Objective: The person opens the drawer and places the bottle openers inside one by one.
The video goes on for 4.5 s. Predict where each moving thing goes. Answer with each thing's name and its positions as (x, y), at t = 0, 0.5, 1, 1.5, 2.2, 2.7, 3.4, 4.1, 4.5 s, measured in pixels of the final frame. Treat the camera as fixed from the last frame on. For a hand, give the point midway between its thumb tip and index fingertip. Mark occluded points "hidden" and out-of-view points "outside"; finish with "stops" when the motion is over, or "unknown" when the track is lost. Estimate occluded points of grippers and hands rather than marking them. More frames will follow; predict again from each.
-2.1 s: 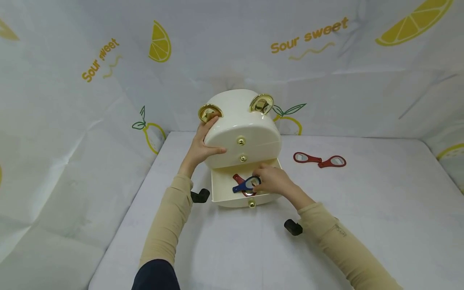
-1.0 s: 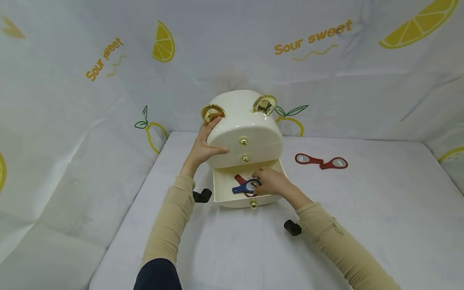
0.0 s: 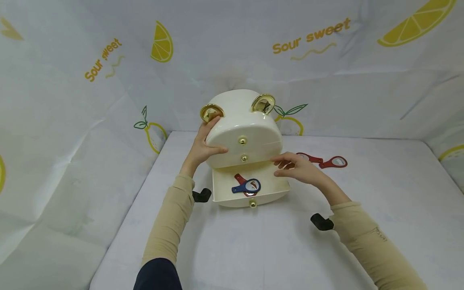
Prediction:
red bottle opener: (334, 163) (334, 163) (334, 163) (334, 163) (335, 164) (328, 162) (289, 163) (253, 175) (242, 182)
right hand: (279, 168) (319, 149) (338, 152) (346, 161) (346, 166) (338, 166) (300, 164) (262, 176) (251, 182)

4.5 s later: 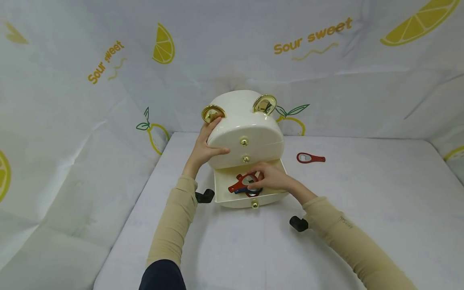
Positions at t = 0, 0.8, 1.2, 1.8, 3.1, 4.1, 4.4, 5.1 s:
right hand: (253, 182) (255, 187) (254, 186) (258, 179) (325, 145) (326, 161) stops

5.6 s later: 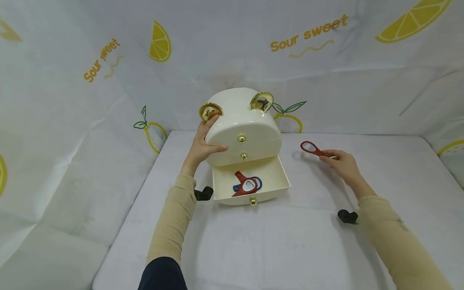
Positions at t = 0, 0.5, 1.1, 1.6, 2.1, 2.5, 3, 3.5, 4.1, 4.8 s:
red bottle opener: (314, 150) (316, 142) (294, 145) (259, 156) (241, 173) (239, 182) stops
right hand: (328, 154) (331, 149) (311, 152) (276, 160) (256, 173) (252, 180) (254, 181) (254, 179) (258, 179) (262, 205)

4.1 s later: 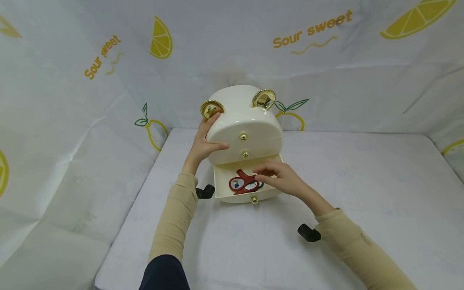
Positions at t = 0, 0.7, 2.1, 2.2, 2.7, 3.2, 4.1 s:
blue bottle opener: (249, 183) (249, 183) (247, 173) (246, 171) hidden hidden hidden
red bottle opener: (248, 187) (248, 187) (245, 176) (245, 174) hidden hidden hidden
red bottle opener: (242, 181) (242, 181) (239, 173) (239, 171) (237, 165) hidden hidden
cream drawer with gold knob: (253, 182) (253, 182) (250, 176) (250, 174) (247, 169) (246, 166) (247, 164)
right hand: (260, 177) (264, 204) (256, 190) (256, 187) (252, 178) (250, 171) (249, 169)

